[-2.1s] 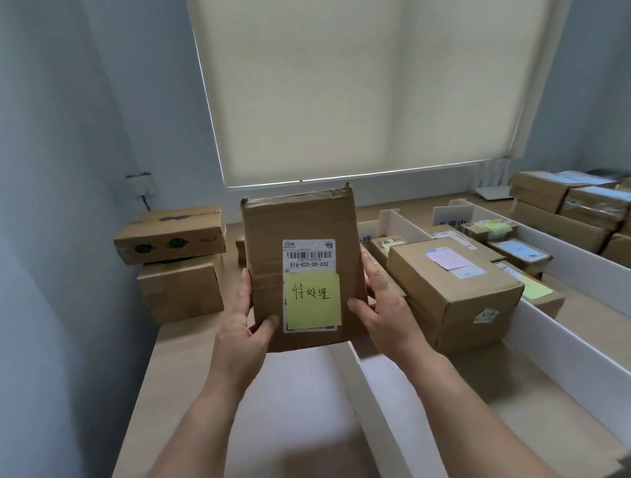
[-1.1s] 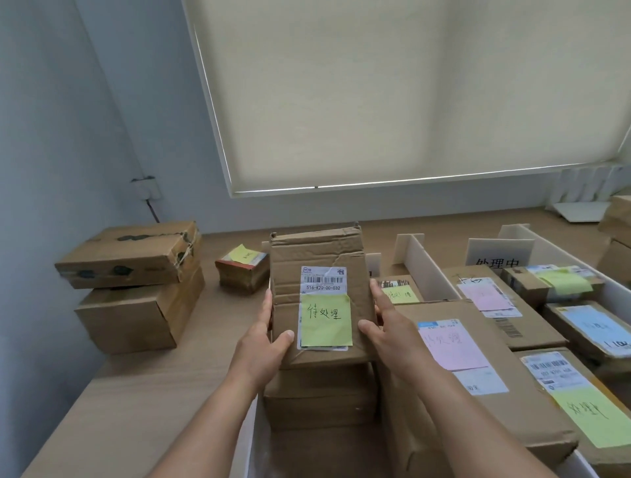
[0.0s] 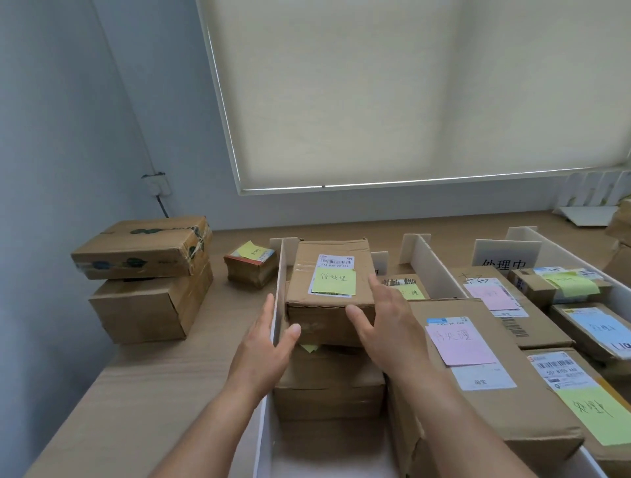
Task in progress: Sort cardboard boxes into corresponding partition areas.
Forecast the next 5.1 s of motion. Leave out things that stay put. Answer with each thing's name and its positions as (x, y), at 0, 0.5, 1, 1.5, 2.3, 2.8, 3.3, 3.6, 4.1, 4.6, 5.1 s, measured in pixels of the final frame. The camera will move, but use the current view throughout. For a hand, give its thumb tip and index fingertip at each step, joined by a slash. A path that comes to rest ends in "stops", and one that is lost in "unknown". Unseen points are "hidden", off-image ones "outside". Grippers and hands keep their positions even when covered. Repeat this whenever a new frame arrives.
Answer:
flat cardboard box with green leaf tape: (143, 247) (143, 247) (143, 247) (143, 247) (144, 247) (124, 283) (106, 428) (125, 424) (128, 387) (102, 413) (88, 473)
left hand: (298, 320)/(270, 285) (203, 428)/(174, 381) outside (44, 325)/(31, 290) (94, 248)/(78, 244) (40, 297)/(34, 291) outside (21, 428)/(13, 421) (31, 350)/(49, 354) outside/(3, 389) outside
right hand: (351, 299)/(371, 265) (230, 411)/(254, 360) (7, 404)/(81, 359) (70, 307)/(121, 277) (159, 245)/(177, 241) (138, 287)/(168, 275) (129, 456)/(163, 440) (162, 407)/(195, 405) (160, 338)/(178, 346) (116, 399)/(160, 390) (147, 472)/outside

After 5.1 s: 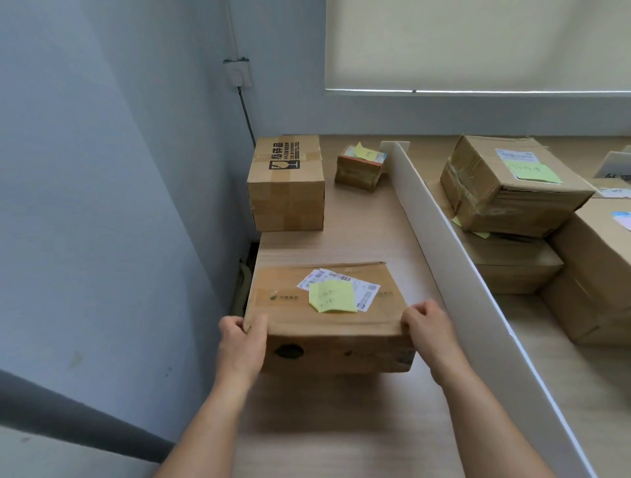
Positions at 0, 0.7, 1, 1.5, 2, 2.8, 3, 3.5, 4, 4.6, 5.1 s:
flat cardboard box with green leaf tape: (329, 315) (325, 338) (333, 338) (334, 338) (336, 325) outside outside hidden hidden hidden hidden
left hand: (264, 312)/(252, 322) (262, 319)/(226, 317) (278, 307)/(229, 306) (310, 326)/(279, 311) (302, 339)/(260, 283) outside/(598, 263) outside outside unknown
right hand: (404, 312)/(405, 317) (403, 311)/(428, 316) (399, 298)/(406, 332) (353, 331)/(380, 306) (366, 333)/(398, 278) outside outside unknown

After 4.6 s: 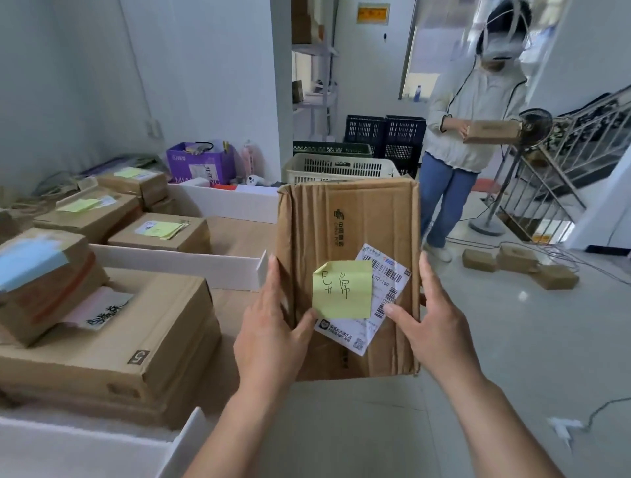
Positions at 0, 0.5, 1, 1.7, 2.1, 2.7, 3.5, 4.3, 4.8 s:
flat cardboard box with green leaf tape: (349, 279) (343, 195) (275, 180) (253, 198) (248, 207) (241, 206) (212, 208) stops
left hand: (317, 306)/(271, 250) (329, 214)/(297, 178) (268, 192)/(235, 169) (246, 202)/(213, 197) (242, 209)/(210, 209) (256, 217)/(221, 222) (231, 230)/(197, 231) (229, 212)/(203, 218) (239, 205)/(240, 209)
right hand: (384, 303)/(423, 245) (368, 203)/(384, 166) (295, 179)/(297, 149) (261, 189)/(252, 171) (252, 196)/(242, 183) (259, 210)/(242, 191) (235, 212)/(222, 199) (230, 198)/(217, 190) (239, 192)/(218, 192)

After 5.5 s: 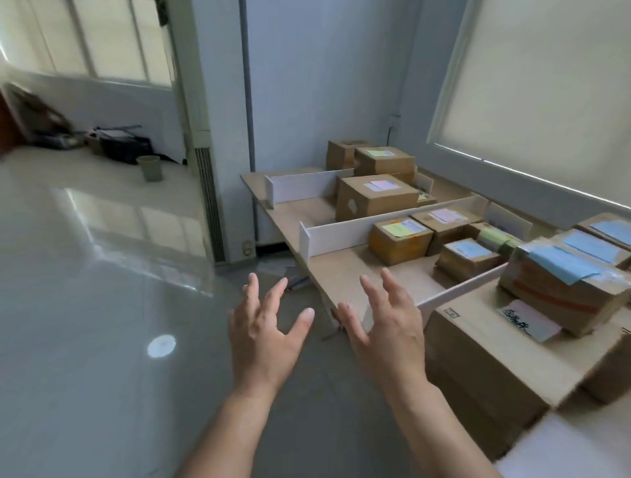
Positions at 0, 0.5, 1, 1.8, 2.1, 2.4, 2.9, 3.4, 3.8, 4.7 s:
cardboard box with fragile print and pink note: (345, 154) (345, 154) (345, 154) (345, 154) (345, 154) (345, 154) (345, 154) (345, 154) (346, 154) (328, 162)
left hand: (311, 313)/(285, 274) (247, 230)/(230, 220) (226, 178)/(210, 176) (224, 151)/(220, 146) (247, 144)/(245, 137) (268, 139)/(267, 132) (286, 132)/(288, 125) (315, 134)/(317, 128) (332, 136)/(332, 134) (307, 138)/(310, 140)
right hand: (342, 303)/(363, 283) (275, 225)/(281, 225) (247, 187)/(252, 181) (232, 136)/(240, 145) (256, 136)/(267, 143) (275, 134)/(284, 143) (296, 133)/(305, 135) (325, 140)/(335, 142) (336, 141)/(348, 141) (316, 145)/(328, 148)

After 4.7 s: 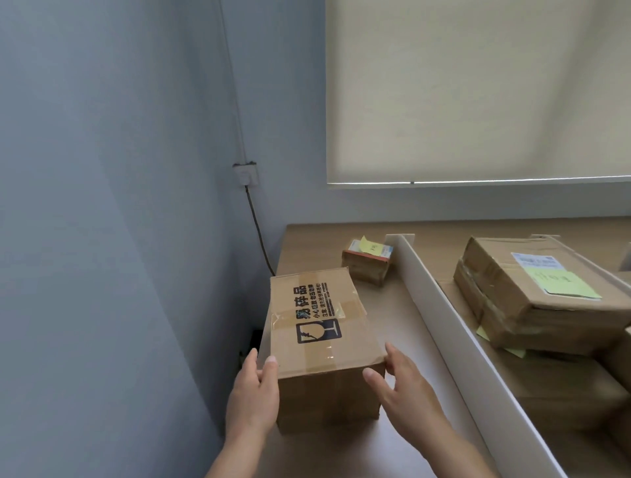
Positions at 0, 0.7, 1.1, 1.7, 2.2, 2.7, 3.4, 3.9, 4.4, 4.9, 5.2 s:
cardboard box with fragile print and pink note: (323, 345) (353, 460) (353, 393) (347, 373) (368, 429) (360, 448) (360, 411) (355, 434) (373, 417) outside hidden
left hand: (269, 353)/(253, 341) (297, 420)/(281, 423) (309, 342)/(309, 364) (296, 368)/(312, 379) (285, 406)/(315, 432) outside outside/(294, 420) outside/(270, 419) outside/(281, 403) unknown
right hand: (364, 363)/(384, 335) (404, 422)/(426, 443) (408, 331)/(426, 324) (426, 353)/(417, 370) (448, 376)/(423, 397) (427, 476)/outside outside/(432, 381) outside/(438, 402) outside/(505, 413) unknown

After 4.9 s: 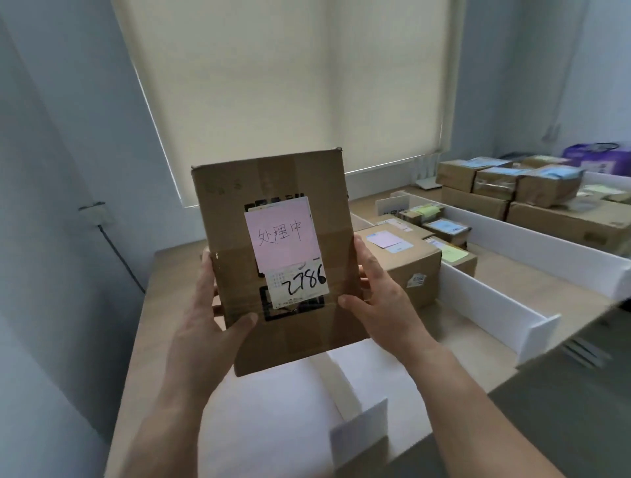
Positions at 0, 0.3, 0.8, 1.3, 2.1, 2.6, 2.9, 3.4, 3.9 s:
cardboard box with fragile print and pink note: (282, 260) (486, 249) outside (613, 195) (530, 234) (511, 234) (513, 231) stops
left hand: (258, 312)/(218, 244) (443, 303)/(415, 229) (621, 272)/(594, 200) (586, 223)/(558, 179) (520, 245)/(499, 230) (497, 237)/(465, 229) (497, 235)/(466, 225) (511, 222)/(485, 216) (499, 249)/(470, 244)
right hand: (339, 294)/(354, 228) (529, 290)/(570, 219) outside outside (552, 229)/(529, 216) (525, 224)/(508, 217) (526, 220)/(508, 214) (520, 207)/(507, 196) (506, 233)/(482, 214)

